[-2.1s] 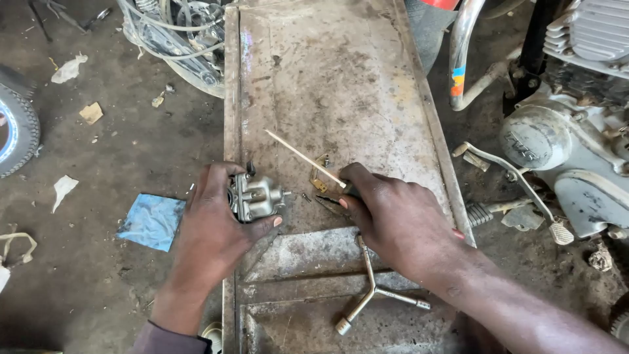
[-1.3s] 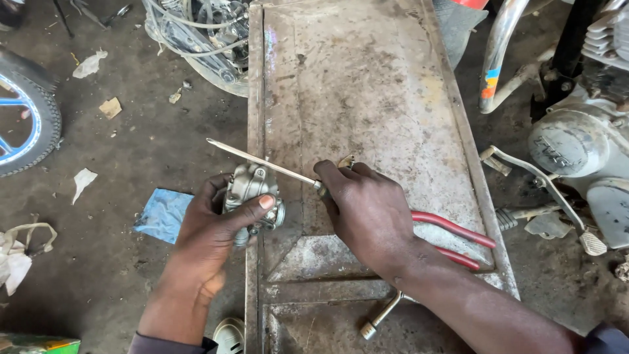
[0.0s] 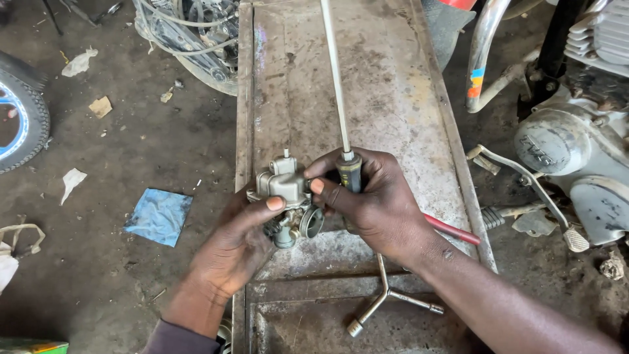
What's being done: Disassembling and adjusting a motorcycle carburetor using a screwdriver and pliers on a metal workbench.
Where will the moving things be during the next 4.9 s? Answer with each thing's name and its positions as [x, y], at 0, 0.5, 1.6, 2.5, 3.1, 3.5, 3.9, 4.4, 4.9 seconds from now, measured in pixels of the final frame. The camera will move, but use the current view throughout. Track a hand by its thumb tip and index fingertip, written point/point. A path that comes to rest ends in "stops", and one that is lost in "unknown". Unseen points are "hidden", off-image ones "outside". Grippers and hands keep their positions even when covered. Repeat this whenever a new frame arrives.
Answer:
silver metal carburetor: [285, 197] [285, 198] [291, 191] [295, 191] [300, 196] [299, 197] [291, 196] [278, 193] [254, 195]
screwdriver with black and yellow handle: [345, 138] [335, 145] [336, 150] [352, 143] [326, 152] [319, 161] [313, 175] [303, 182] [319, 200]
left hand: [279, 208]/[278, 175] [301, 207]/[295, 177] [313, 189]/[295, 169] [307, 187]/[299, 168] [315, 196]/[306, 170] [316, 194]/[304, 171] [305, 197]/[292, 172] [294, 195]/[272, 166] [276, 212]/[260, 169]
right hand: [309, 184]/[306, 176] [309, 187]/[303, 182] [313, 199]/[320, 193] [321, 189]/[325, 188] [321, 190]/[323, 196] [325, 191]/[323, 192] [311, 207]/[300, 201] [311, 207]/[293, 202] [350, 227]/[336, 206]

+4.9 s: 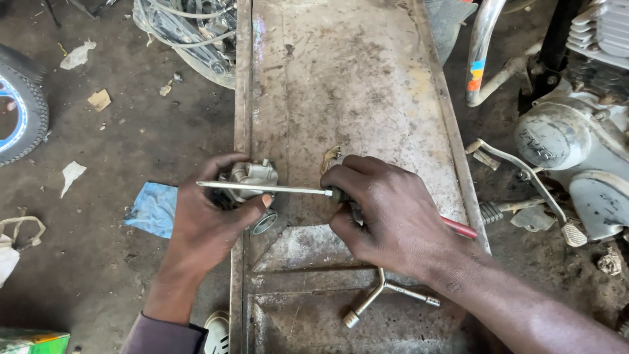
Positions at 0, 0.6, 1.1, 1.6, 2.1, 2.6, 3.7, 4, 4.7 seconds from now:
silver metal carburetor: [251, 187] [259, 188] [260, 188] [260, 191] [258, 195] [263, 200] [262, 196] stops
screwdriver with black and yellow handle: [314, 192] [346, 184] [365, 185] [371, 188] [368, 195] [371, 189] [368, 171] [371, 166] [371, 166]
left hand: [272, 203]/[256, 161] [275, 203]/[260, 152] [278, 205]/[270, 155] [283, 212]/[277, 167] [280, 217]/[275, 173] [285, 222]/[283, 178] [288, 219]/[281, 177] [282, 218]/[280, 177] [279, 218]/[278, 176]
right hand: [345, 218]/[331, 198] [378, 209]/[372, 176] [399, 196]/[385, 184] [405, 194]/[394, 188] [396, 200]/[386, 194] [402, 203]/[370, 148] [436, 146]/[422, 121] [417, 120]/[412, 120] [410, 123]/[417, 130]

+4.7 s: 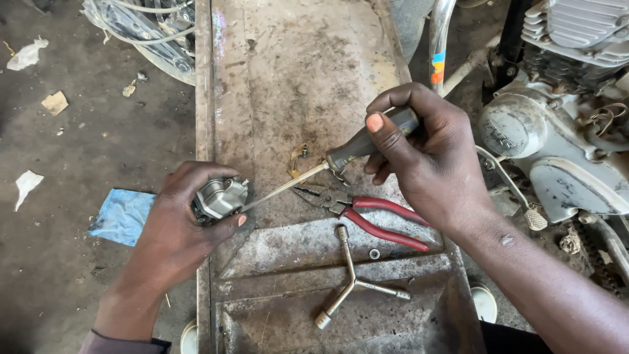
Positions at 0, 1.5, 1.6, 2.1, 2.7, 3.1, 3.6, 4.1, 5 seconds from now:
silver metal carburetor: [221, 199] [219, 199] [220, 198] [221, 199] [233, 200] [245, 202] stops
screwdriver with black and yellow handle: [330, 164] [330, 166] [330, 163] [330, 166] [345, 158] [351, 153] stops
left hand: [243, 222]/[240, 178] [242, 222]/[238, 176] [242, 222]/[238, 176] [252, 224]/[236, 176] [259, 224]/[247, 175] [271, 230]/[254, 177] [272, 230]/[252, 172] [272, 226]/[253, 173] [269, 224]/[255, 177]
right hand: [367, 119]/[375, 125] [357, 129]/[364, 121] [370, 143]/[366, 103] [361, 127]/[370, 126] [385, 105]/[399, 97] [372, 112]/[406, 85] [383, 111]/[403, 69] [400, 117]/[407, 79] [376, 111]/[404, 78]

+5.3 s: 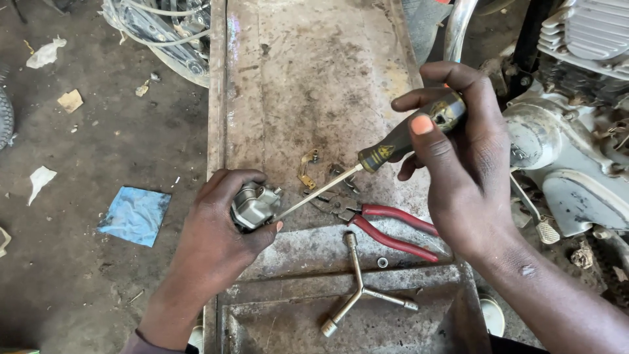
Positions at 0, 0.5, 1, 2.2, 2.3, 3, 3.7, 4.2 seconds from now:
right hand: [417, 116]/[427, 78] [418, 107]/[417, 91] [396, 118]/[417, 87] [400, 118]/[412, 94] [404, 115]/[414, 86] [388, 127]/[420, 81] [397, 122]/[421, 87] [409, 121]/[421, 81]

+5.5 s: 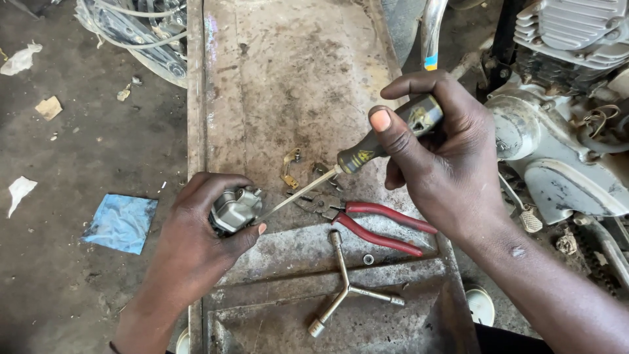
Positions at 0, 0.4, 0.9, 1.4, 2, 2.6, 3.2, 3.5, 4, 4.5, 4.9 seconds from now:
right hand: [371, 113]/[387, 102] [383, 114]/[387, 70] [383, 113]/[387, 80] [375, 118]/[387, 76] [382, 110]/[389, 82] [380, 115]/[393, 97] [371, 119]/[392, 98] [399, 131]/[396, 69] [392, 116]/[396, 93] [383, 106]/[395, 110] [373, 117]/[387, 84]

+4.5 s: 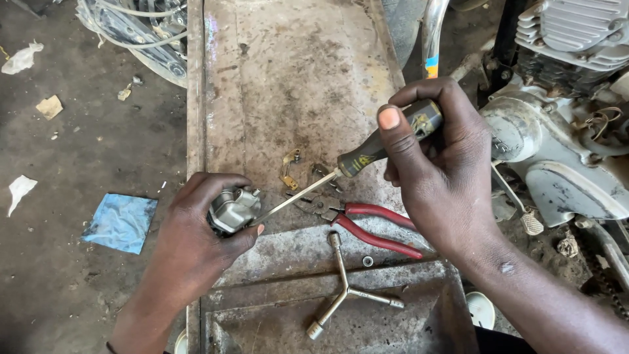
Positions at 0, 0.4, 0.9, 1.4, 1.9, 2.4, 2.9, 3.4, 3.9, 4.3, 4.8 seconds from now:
right hand: [384, 107]/[395, 111] [373, 118]/[387, 84] [377, 117]/[384, 84] [391, 129]/[393, 88] [368, 121]/[388, 98] [376, 121]/[386, 81] [388, 113]/[389, 87] [369, 116]/[389, 86] [378, 114]/[383, 82] [381, 110]/[391, 101] [365, 120]/[385, 94]

